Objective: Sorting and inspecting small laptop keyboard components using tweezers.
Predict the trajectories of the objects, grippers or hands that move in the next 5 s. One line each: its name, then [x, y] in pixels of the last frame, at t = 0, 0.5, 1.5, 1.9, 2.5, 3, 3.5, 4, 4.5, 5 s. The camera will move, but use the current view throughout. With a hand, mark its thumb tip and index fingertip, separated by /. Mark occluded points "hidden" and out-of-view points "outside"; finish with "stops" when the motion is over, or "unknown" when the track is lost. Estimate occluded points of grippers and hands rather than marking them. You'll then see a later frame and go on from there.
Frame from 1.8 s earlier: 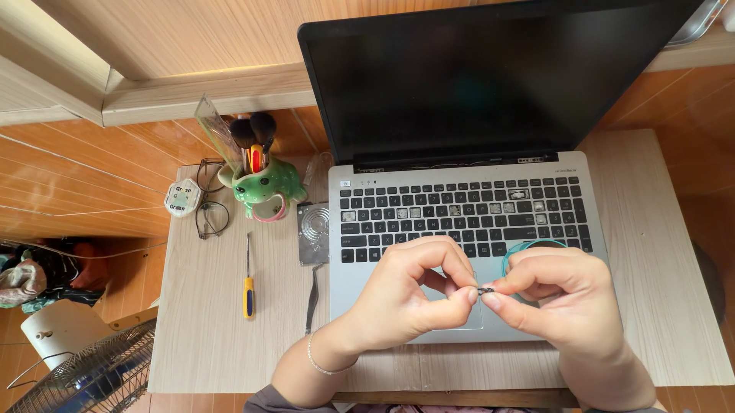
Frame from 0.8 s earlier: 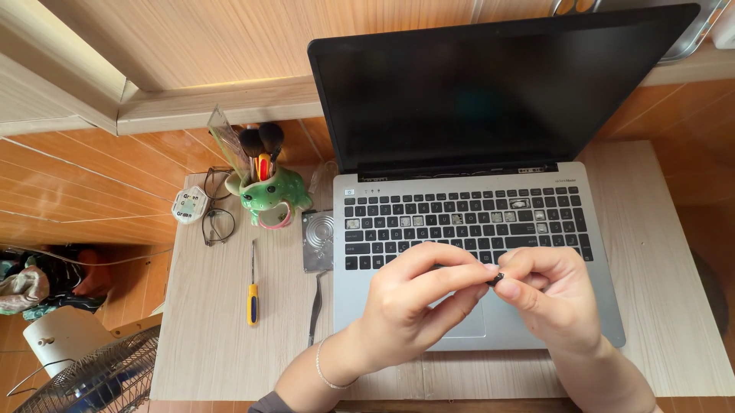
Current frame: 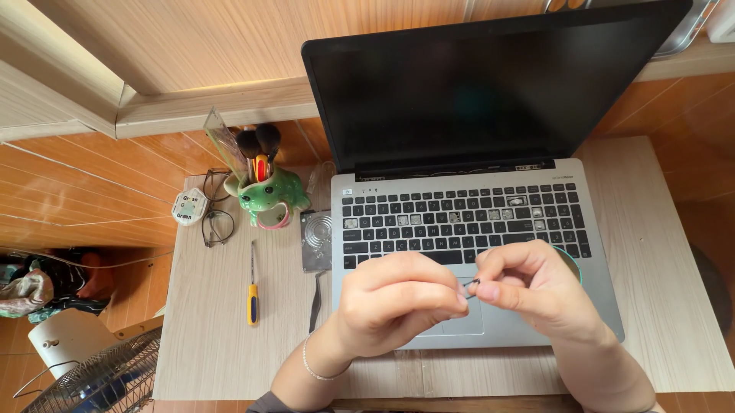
small black hinge piece with round hole: [469, 294] [474, 326] [483, 275] [471, 279] [470, 278] [469, 276] [470, 278] [479, 284] [492, 278] [481, 281]
thin black hinge frame: [472, 285] [476, 310] [495, 272] [482, 279] [480, 278] [478, 276] [477, 277] [483, 283] [494, 278] [483, 281]
left hand: [460, 312]/[460, 302] [460, 338]/[472, 334] [470, 286]/[472, 283] [457, 287]/[455, 287] [461, 287]/[455, 284] [461, 283]/[448, 272] [462, 284]/[448, 273] [465, 290]/[455, 273] [475, 291]/[483, 274] [467, 283]/[468, 281]
right hand: [484, 289]/[486, 298] [484, 317]/[486, 321] [495, 282]/[500, 279] [492, 293]/[488, 284] [496, 282]/[486, 274] [494, 283]/[488, 276] [496, 285]/[489, 277] [500, 287]/[499, 287] [508, 283]/[513, 287] [506, 285]/[496, 284]

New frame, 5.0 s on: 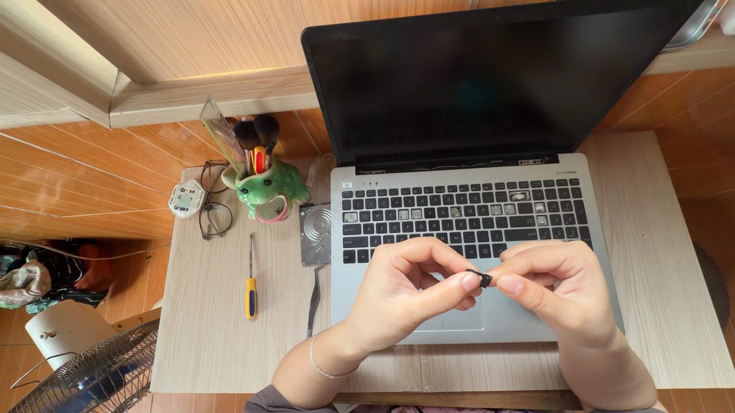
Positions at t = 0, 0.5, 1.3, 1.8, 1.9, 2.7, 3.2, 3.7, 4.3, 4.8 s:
black keycap: hidden hidden hidden hidden hidden [408, 264] [408, 264] [412, 258] [445, 304] [452, 320]
small black hinge piece with round hole: [481, 279] [483, 280] [490, 280] [489, 268] [484, 265] [428, 306] [388, 270] stops
thin black hinge frame: [483, 279] [486, 279] [493, 277] [491, 266] [487, 262] [433, 306] [435, 301] [361, 282] [429, 308] [441, 315]
left hand: [468, 281]/[469, 279] [470, 282]/[469, 280] [473, 286]/[482, 281] [478, 271]/[474, 266] [478, 266]/[469, 262] [421, 317]/[422, 308] [401, 289]/[402, 281] [356, 288]/[359, 285] [417, 309]/[419, 305] [436, 319]/[433, 311]
right hand: [507, 283]/[496, 282] [498, 289]/[494, 283] [498, 283]/[504, 279] [491, 270]/[501, 266] [484, 265]/[497, 262] [443, 312]/[437, 310] [447, 304]/[441, 301] [408, 266]/[421, 250] [446, 299]/[443, 292] [464, 319]/[459, 309]

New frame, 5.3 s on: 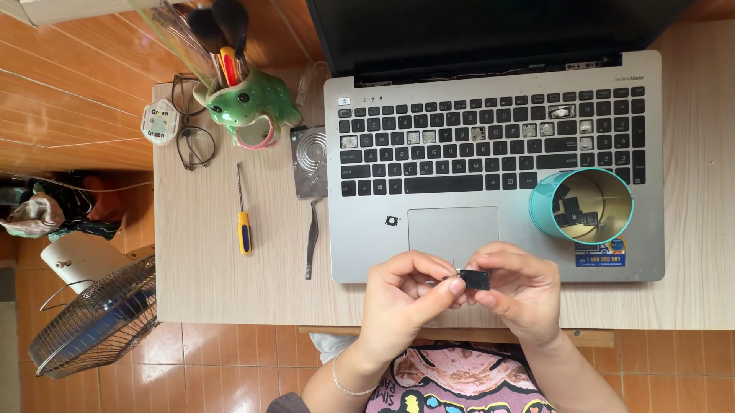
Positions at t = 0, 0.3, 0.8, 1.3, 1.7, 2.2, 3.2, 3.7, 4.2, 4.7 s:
black keycap: [475, 279] [484, 280] [488, 283] [483, 287] [483, 289] [477, 282] [476, 285] [481, 293] stops
thin black hinge frame: [456, 275] [459, 279] [471, 296] [479, 292] [481, 292] [478, 287] [476, 286] [480, 294] stops
left hand: [452, 284]/[448, 276] [451, 288]/[451, 279] [454, 301]/[458, 294] [465, 303]/[466, 294] [464, 302]/[466, 294] [463, 294]/[464, 286] [464, 292]/[467, 273] [464, 290]/[468, 277] [463, 310]/[464, 292] [461, 319]/[477, 285]
right hand: [482, 298]/[481, 261] [498, 294]/[487, 264] [500, 300]/[492, 270] [496, 303]/[489, 274] [496, 304]/[489, 275] [490, 301]/[482, 272] [486, 304]/[484, 269] [485, 311]/[489, 271] [490, 311]/[489, 278] [505, 302]/[493, 277]

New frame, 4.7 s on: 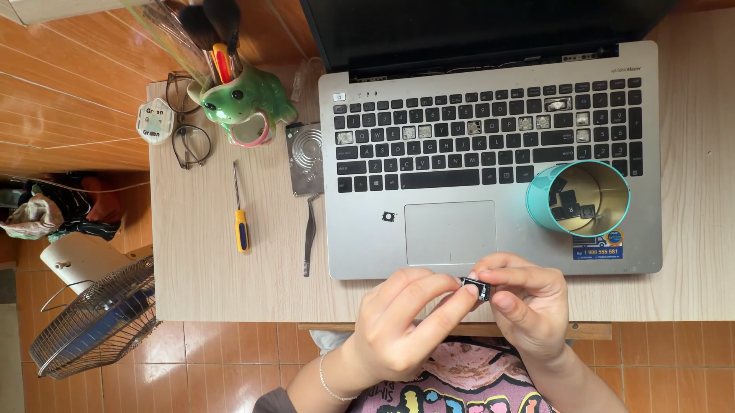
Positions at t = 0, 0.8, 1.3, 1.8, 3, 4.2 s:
black keycap: [475, 288] [475, 266] [470, 270] [472, 275] [471, 271] [458, 307]
left hand: [455, 319]/[469, 285] [457, 276]/[456, 258] [456, 270]/[459, 270] [464, 280]/[463, 277] [463, 275]/[464, 273] [447, 304]/[451, 300]
right hand: [500, 301]/[488, 276] [488, 272]/[488, 260] [493, 279]/[481, 265] [485, 282]/[480, 275] [478, 281]/[470, 286] [475, 299]/[470, 324]

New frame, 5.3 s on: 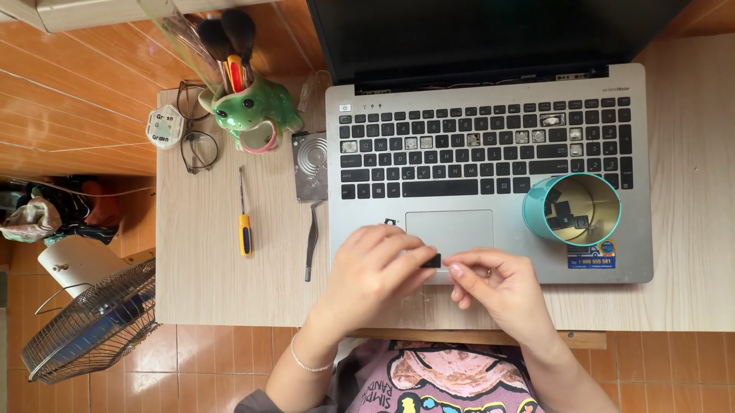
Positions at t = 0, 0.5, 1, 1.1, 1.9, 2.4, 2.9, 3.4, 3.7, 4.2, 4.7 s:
teal metal cup: [572, 209] [572, 209] [572, 209] [572, 209] [557, 241] [538, 245] [523, 245] stops
black keycap: [431, 260] [386, 240] [436, 238] [433, 237] [438, 234] stops
left hand: [430, 271]/[430, 250] [388, 251]/[385, 233] [437, 249]/[438, 230] [434, 248]/[436, 230] [527, 256]/[530, 228] [517, 247]/[529, 232] [470, 263]/[473, 246] [485, 258]/[490, 243] [494, 250]/[482, 245] [479, 258]/[471, 251] [474, 257]/[496, 223]
right hand: [458, 270]/[446, 264] [475, 272]/[463, 262] [526, 271]/[534, 261] [554, 260]/[613, 245] [502, 259]/[644, 251] [481, 263]/[596, 243] [472, 264]/[584, 242] [470, 267]/[581, 242] [483, 257]/[586, 250] [473, 262]/[584, 248] [474, 259]/[582, 249]

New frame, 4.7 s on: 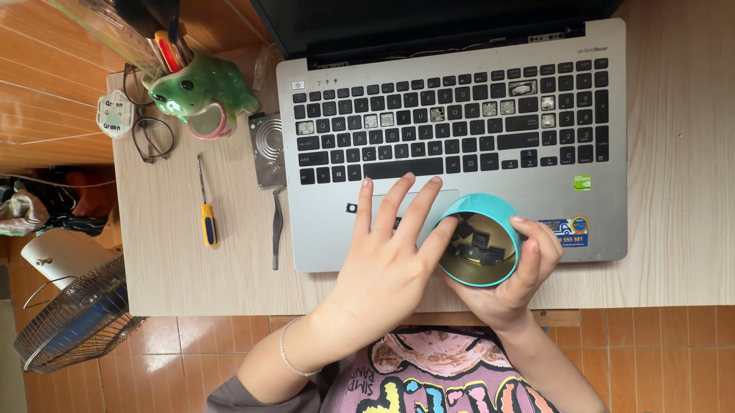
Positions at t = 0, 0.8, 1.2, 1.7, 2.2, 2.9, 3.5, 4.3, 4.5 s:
teal metal cup: [478, 240] [483, 233] [498, 233] [488, 244] [478, 249] [527, 209] [526, 194] stops
black keycap: [397, 223] [397, 223] [397, 223] [397, 223] [397, 223] [397, 223] [402, 223] [354, 195] [315, 134]
left hand: [427, 254]/[448, 217] [359, 232]/[370, 213] [343, 221]/[338, 203] [349, 225]/[341, 217] [420, 273]/[417, 262] [274, 229]/[267, 219] [322, 228]/[320, 220] [291, 202]/[290, 195] [248, 152]/[250, 146]
right hand: [436, 251]/[532, 246] [446, 249]/[538, 222] [466, 254]/[575, 214] [455, 266]/[553, 243] [446, 274]/[541, 247] [489, 230]/[600, 187] [401, 241]/[403, 217] [354, 207]/[352, 186] [314, 146]/[312, 127]

